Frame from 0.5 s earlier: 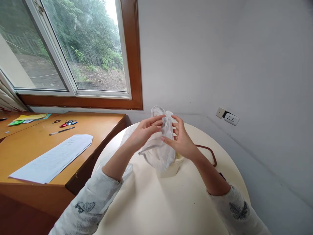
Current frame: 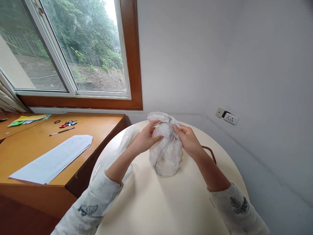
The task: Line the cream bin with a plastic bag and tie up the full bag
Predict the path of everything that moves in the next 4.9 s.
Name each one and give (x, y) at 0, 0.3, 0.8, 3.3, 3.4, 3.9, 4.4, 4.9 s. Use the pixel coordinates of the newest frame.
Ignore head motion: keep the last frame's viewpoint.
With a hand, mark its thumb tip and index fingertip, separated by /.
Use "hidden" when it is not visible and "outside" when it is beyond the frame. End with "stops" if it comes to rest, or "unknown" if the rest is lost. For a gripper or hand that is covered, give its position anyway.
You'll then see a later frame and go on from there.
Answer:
translucent white plastic bag: (165, 145) (165, 140) (163, 155) (164, 162) (164, 163) (168, 165) (174, 183) (166, 177)
left hand: (165, 137)/(162, 123) (150, 129)/(150, 127) (137, 127)/(129, 131) (146, 157)/(144, 154) (145, 155)/(143, 151) (157, 173)/(154, 175) (156, 207)/(156, 211) (162, 204)/(163, 206)
right hand: (174, 125)/(169, 131) (188, 122)/(183, 124) (186, 142)/(183, 138) (181, 147)/(181, 145) (181, 148)/(181, 143) (183, 162)/(180, 154) (200, 192)/(200, 197) (187, 175)/(184, 179)

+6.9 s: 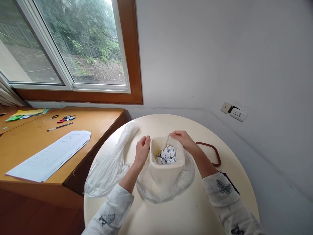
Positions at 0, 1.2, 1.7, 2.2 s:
translucent white plastic bag: (166, 179) (163, 186) (165, 188) (165, 183)
left hand: (150, 137)/(149, 146) (166, 178)/(145, 143) unknown
right hand: (171, 134)/(170, 139) (175, 172)/(169, 147) (166, 178)/(169, 155) (171, 179)/(175, 156)

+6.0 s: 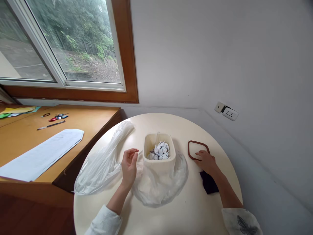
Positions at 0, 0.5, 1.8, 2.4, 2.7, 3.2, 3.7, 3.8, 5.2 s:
translucent white plastic bag: (159, 183) (158, 182) (151, 184) (148, 184) (143, 184) stops
brown square rim ring: (199, 151) (203, 134) (160, 142) (159, 145) stops
left hand: (137, 153)/(136, 151) (138, 153)/(136, 155) (137, 154)/(136, 156) (137, 154)/(136, 157) (134, 150)/(126, 139) (145, 160)/(142, 134) (148, 163)/(145, 136) (148, 162)/(145, 136) (148, 156)/(147, 132)
right hand: (196, 158)/(195, 154) (208, 140)/(206, 139) (160, 161)/(155, 159) (158, 163)/(154, 161) (159, 163)/(154, 161) (159, 162)/(154, 161) (160, 162)/(154, 160) (160, 162)/(154, 160) (171, 147)/(167, 132)

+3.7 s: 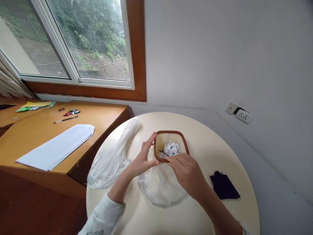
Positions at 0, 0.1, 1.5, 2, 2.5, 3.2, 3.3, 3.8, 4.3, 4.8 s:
translucent white plastic bag: (162, 185) (162, 185) (162, 185) (162, 185) (162, 185) (166, 184) (164, 178) (153, 146) (153, 142) (153, 142)
cream square bin: (170, 156) (170, 156) (170, 156) (170, 156) (170, 156) (168, 157) (168, 153) (153, 130) stops
brown square rim ring: (171, 147) (171, 147) (171, 146) (171, 147) (171, 148) (169, 147) (168, 144) (153, 121) (151, 119) (151, 119)
dark purple cloth: (224, 185) (224, 185) (224, 185) (224, 185) (224, 185) (224, 185) (224, 185) (222, 185) (200, 180) (139, 167)
left hand: (161, 162)/(157, 134) (161, 162)/(157, 135) (161, 155)/(159, 131) (162, 157)/(161, 132) (161, 159)/(160, 134) (162, 164)/(161, 162) (159, 158)/(157, 156) (146, 130)/(146, 131) (145, 131)/(148, 124) (118, 150)/(116, 156)
right hand: (172, 162)/(166, 160) (173, 162)/(166, 160) (183, 148)/(179, 132) (183, 143)/(178, 132) (183, 142)/(178, 132) (203, 167)/(204, 153) (207, 172)/(209, 157) (218, 190)/(216, 175) (195, 188)/(195, 173) (132, 180)/(135, 163)

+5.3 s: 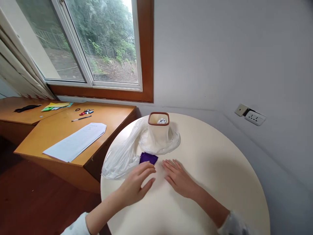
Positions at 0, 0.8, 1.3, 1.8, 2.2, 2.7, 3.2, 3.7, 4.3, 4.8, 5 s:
translucent white plastic bag: (160, 140) (160, 140) (160, 140) (160, 140) (160, 140) (160, 140) (161, 140) (171, 148) (180, 173) (177, 178) (175, 182)
cream square bin: (159, 127) (159, 127) (159, 127) (159, 127) (159, 127) (159, 127) (160, 127) (173, 132) (184, 152) (182, 156) (181, 158)
brown square rim ring: (159, 119) (159, 119) (159, 119) (159, 119) (159, 119) (159, 119) (160, 118) (175, 124) (187, 144) (184, 147) (183, 149)
left hand: (153, 179)/(158, 172) (177, 196)/(181, 175) (177, 194)/(181, 174) (177, 194)/(180, 174) (174, 185)/(180, 179) (160, 124)/(159, 127) (160, 125)/(156, 125) (175, 133)/(170, 133) (189, 159)/(185, 159) (178, 168)/(162, 134) (179, 173)/(162, 138)
right hand: (166, 177)/(161, 165) (191, 197)/(186, 175) unknown

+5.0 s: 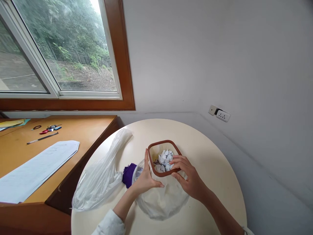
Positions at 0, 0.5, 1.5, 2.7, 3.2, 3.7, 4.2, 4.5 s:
translucent white plastic bag: (161, 195) (164, 195) (164, 195) (164, 195) (164, 195) (164, 195) (164, 195) (167, 192)
brown square rim ring: (165, 157) (165, 156) (165, 146) (203, 161) (206, 163) stops
left hand: (165, 184)/(144, 149) (165, 182)/(146, 151) (165, 183)/(148, 151) (165, 180)/(147, 151) (166, 183)/(146, 151) (142, 162)/(142, 153) (139, 169)/(141, 168) (138, 157)/(139, 159)
right hand: (174, 173)/(172, 173) (174, 170)/(173, 171) (173, 154)/(176, 158) (204, 172)/(201, 172) (204, 175)/(203, 173) (196, 169)/(193, 166) unknown

